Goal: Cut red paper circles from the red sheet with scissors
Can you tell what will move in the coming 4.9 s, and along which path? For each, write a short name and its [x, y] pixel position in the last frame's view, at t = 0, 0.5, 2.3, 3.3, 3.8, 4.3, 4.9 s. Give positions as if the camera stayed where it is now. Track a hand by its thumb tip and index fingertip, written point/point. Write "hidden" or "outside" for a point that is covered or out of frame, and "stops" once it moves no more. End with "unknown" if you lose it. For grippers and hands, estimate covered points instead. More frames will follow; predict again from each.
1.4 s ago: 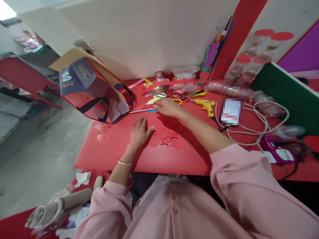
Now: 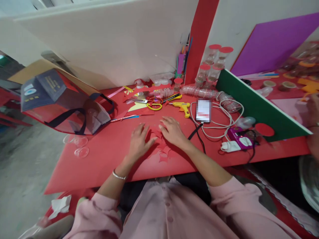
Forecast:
red paper sheet with circular cutouts: [152, 88] [152, 88] [152, 88] [149, 90] [154, 111] [160, 115] [167, 109]
spiky red paper offcut strip: hidden hidden [172, 109] [172, 118] [161, 122] [154, 139] [158, 146]
left hand: [155, 138]/[149, 127] [146, 112]/[144, 113] [156, 108]/[155, 110] [148, 99]/[148, 100] [144, 106]/[146, 109] [152, 120]/[157, 111] [150, 113]/[156, 109]
right hand: [161, 125]/[159, 121] [165, 101]/[169, 100] [169, 101]/[168, 100] [179, 113]/[185, 114] [166, 115]/[169, 116] [159, 132]/[161, 134] [168, 140]/[168, 142]

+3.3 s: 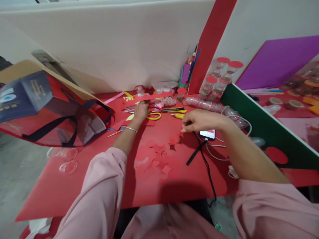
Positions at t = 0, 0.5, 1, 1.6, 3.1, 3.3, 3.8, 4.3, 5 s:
red paper sheet with circular cutouts: [150, 98] [154, 125] [161, 129] [169, 123] [142, 80] [135, 91] [147, 92] stops
bunch of spiky red paper scraps: [159, 158] [159, 158] [159, 158] [159, 158] [159, 158] [159, 158] [159, 158] [159, 158] [166, 165]
spiky red paper offcut strip: [174, 135] [162, 140] [153, 159] [158, 177] [161, 202] [182, 210] [176, 191] [172, 190] hidden
left hand: [148, 108]/[148, 108] [144, 119]/[145, 121] [152, 134]/[158, 124] [150, 127]/[157, 123] [134, 107]/[130, 117] [131, 86]/[132, 90] [150, 120]/[146, 119] [151, 145]/[153, 142] [166, 162]/[166, 157]
right hand: [183, 131]/[190, 132] [169, 133]/[171, 134] [160, 152]/[161, 153] [170, 169]/[171, 171] [170, 182]/[172, 186] [194, 198]/[195, 202] [189, 186]/[189, 191] [182, 181]/[181, 184] [202, 167]/[209, 162]

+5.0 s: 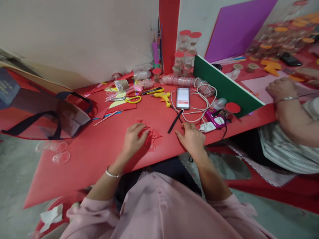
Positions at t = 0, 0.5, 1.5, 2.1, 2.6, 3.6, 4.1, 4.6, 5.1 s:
bunch of spiky red paper scraps: [150, 136] [144, 136] [143, 135] [142, 130] [138, 129] [143, 134] [147, 135] [147, 137] [149, 137]
black strap: [174, 122] [180, 118] [182, 125] stops
left hand: [147, 131]/[147, 128] [127, 139]/[123, 130] [135, 127]/[136, 124] [138, 129]/[134, 123] [133, 125]/[132, 125] [143, 131]/[138, 123] [139, 131]/[138, 130] [149, 138]/[143, 133] [150, 144]/[145, 132]
right hand: [179, 130]/[184, 126] [180, 124]/[182, 120] [143, 124]/[139, 117] [141, 117]/[139, 117] [138, 122]/[137, 123] [144, 128]/[141, 127] [156, 130]/[148, 128] [147, 133]/[146, 132] [156, 141]/[155, 130]

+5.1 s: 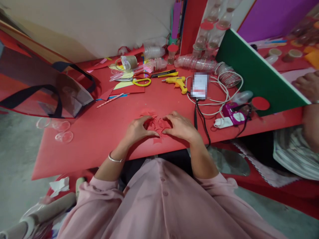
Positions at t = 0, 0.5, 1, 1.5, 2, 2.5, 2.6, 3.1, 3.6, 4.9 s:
bunch of spiky red paper scraps: [157, 125] [155, 125] [142, 119] [140, 120] [151, 128] [150, 127] [149, 126] [144, 119] [136, 125] [145, 129]
single red paper circle: hidden hidden [151, 123] [168, 130] [175, 122] stops
left hand: [158, 133]/[153, 120] [151, 124]/[153, 123] [141, 111]/[137, 109] [129, 110]/[125, 111] [158, 123]/[161, 116] [158, 122]/[159, 121] [157, 119]/[157, 119] [137, 111]/[131, 112] [119, 123]/[115, 124] [135, 125]/[131, 129]
right hand: [164, 131]/[164, 119] [159, 121]/[157, 121] [144, 112]/[140, 109] [171, 127]/[169, 124] [173, 127]/[168, 122] [173, 127]/[168, 123] [175, 125]/[170, 121] [166, 127]/[161, 122] [152, 134]/[149, 135] [161, 125]/[160, 126]

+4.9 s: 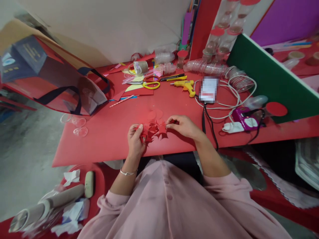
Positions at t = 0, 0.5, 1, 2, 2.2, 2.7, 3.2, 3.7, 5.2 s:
bunch of spiky red paper scraps: [152, 129] [228, 169] hidden hidden hidden hidden hidden hidden hidden
left hand: [143, 124]/[139, 128] [218, 200]/[220, 161] [145, 133]/[143, 130] [136, 128]/[137, 128] [135, 128]/[137, 125] [136, 128]/[138, 129] [134, 131]/[136, 133] [146, 147]/[143, 131] [206, 172]/[211, 173]
right hand: [167, 126]/[167, 127] [240, 154]/[232, 140] [162, 138]/[159, 139] [151, 129]/[153, 131] [160, 130]/[162, 134] [180, 149]/[176, 147] [147, 140]/[147, 125] [153, 155]/[151, 140] [188, 124]/[182, 121]

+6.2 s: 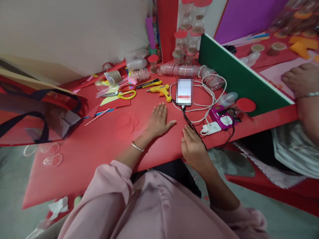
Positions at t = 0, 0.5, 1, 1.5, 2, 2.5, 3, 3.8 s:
pile of red paper circles: [126, 124] [126, 124] [126, 124] [125, 123] [131, 124] [132, 125] [133, 126] [130, 134]
right hand: [183, 140]/[180, 129] [196, 161]/[192, 145] [188, 149]/[187, 136] [136, 110]/[133, 105] [133, 112]/[133, 110] [132, 112]/[131, 111] [131, 114]/[132, 117] [130, 113]/[128, 112]

